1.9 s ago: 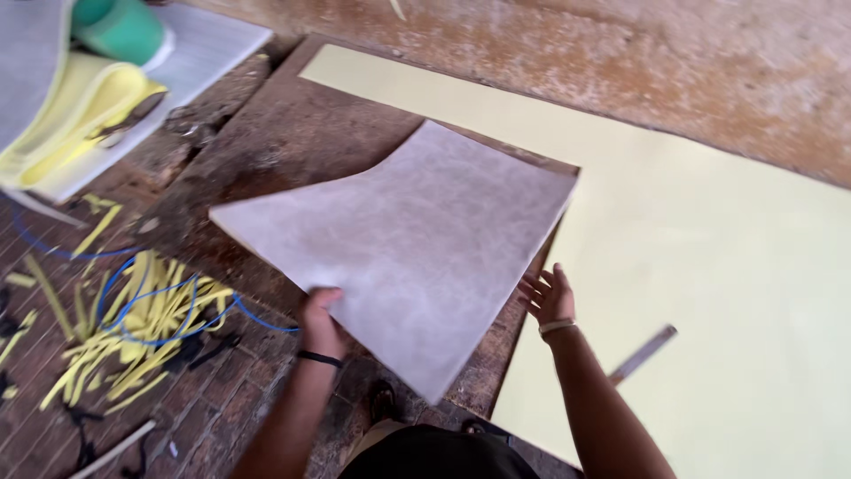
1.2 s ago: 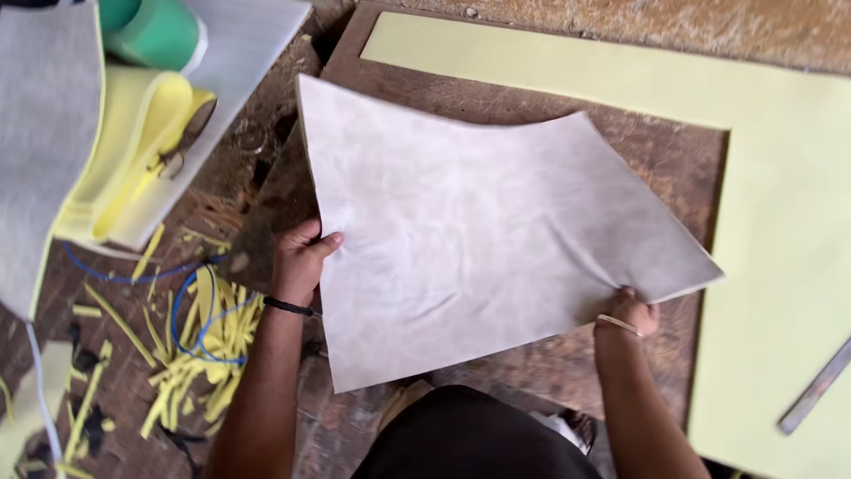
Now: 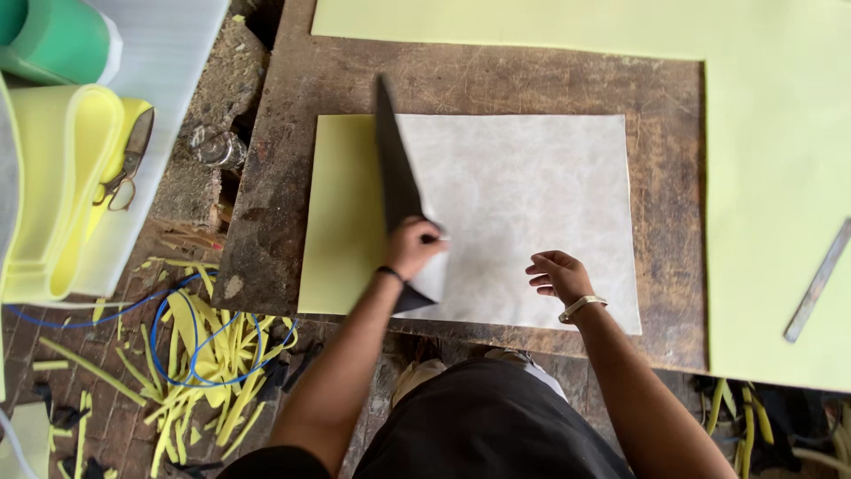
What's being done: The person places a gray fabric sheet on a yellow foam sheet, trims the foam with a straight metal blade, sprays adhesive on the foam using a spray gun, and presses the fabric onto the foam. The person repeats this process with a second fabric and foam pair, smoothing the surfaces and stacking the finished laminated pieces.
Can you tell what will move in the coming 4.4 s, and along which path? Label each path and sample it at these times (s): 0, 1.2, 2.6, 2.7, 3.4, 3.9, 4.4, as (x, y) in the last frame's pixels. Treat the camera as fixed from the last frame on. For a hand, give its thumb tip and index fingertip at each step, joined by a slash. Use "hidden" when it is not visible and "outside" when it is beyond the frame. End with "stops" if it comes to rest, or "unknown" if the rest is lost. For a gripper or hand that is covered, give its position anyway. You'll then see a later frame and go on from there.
gray fabric sheet with dark backing: (492, 220) (583, 203) stops
metal spray gun: (219, 148) (219, 148) (202, 128) (194, 125) outside (274, 210) (482, 140)
blue air hose: (206, 339) (206, 339) (206, 339) (206, 339) (259, 376) (412, 386) (452, 369)
left hand: (446, 245)/(437, 238) (338, 299)/(335, 293) (267, 170)/(220, 153) (264, 172)/(216, 150) outside (343, 201)/(250, 161) (453, 364)/(465, 390)
right hand: (538, 257)/(533, 260) (440, 232)/(441, 223) (350, 252)/(361, 187) (348, 251)/(359, 186) (352, 252)/(361, 185) (343, 288)/(370, 237) (464, 192)/(466, 186)

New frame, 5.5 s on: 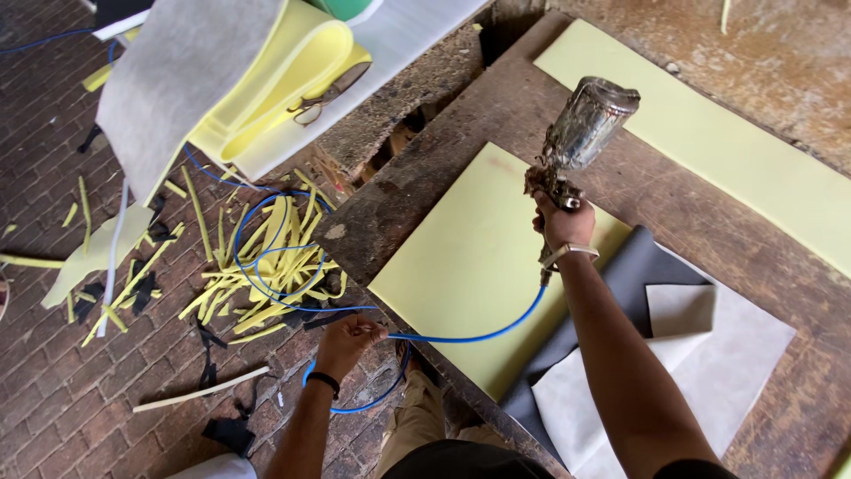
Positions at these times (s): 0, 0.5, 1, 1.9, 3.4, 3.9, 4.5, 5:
metal spray gun: (574, 146) (471, 222) (487, 305) (600, 221) (576, 274) (586, 224) (530, 244) (466, 158)
blue air hose: (412, 337) (398, 360) (410, 378) (423, 365) (447, 393) (429, 368) (415, 381) (352, 359)
left hand: (385, 334)/(377, 331) (372, 352)/(363, 348) (391, 392)/(383, 378) (411, 373)/(401, 369) (439, 395)/(424, 383) (417, 373)/(404, 365) (380, 351)/(373, 340) (331, 287)/(333, 278)
right hand: (539, 193)/(543, 198) (465, 272)/(468, 269) (484, 367)/(489, 345) (564, 270)/(576, 255) (557, 333)/(569, 315) (546, 287)/(557, 279) (504, 295)/(516, 296) (441, 202)/(444, 204)

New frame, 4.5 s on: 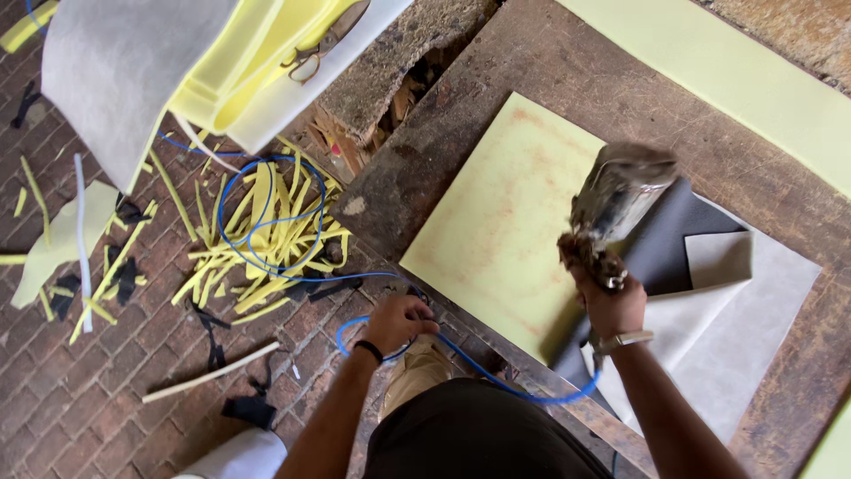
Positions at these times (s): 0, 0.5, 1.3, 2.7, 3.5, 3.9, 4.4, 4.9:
gray fabric sheet with dark backing: (691, 299) (691, 299) (691, 299) (676, 284) (613, 274) (599, 265) stops
metal spray gun: (612, 213) (522, 112) (405, 65) stops
blue air hose: (445, 341) (378, 325) (265, 214) stops
left hand: (438, 330)/(426, 318) (371, 265)/(369, 254) (359, 210)/(360, 204) (665, 317)/(666, 316) (413, 261)/(406, 248) (410, 258)/(403, 250) (410, 254)/(405, 246) (549, 298)/(556, 268)
right hand: (576, 268)/(585, 266) (489, 165)/(490, 166) (488, 172)/(495, 165) (729, 252)/(746, 249) (677, 169)/(670, 159) (601, 149)/(583, 149) (583, 163)/(566, 160) (563, 171)/(555, 172)

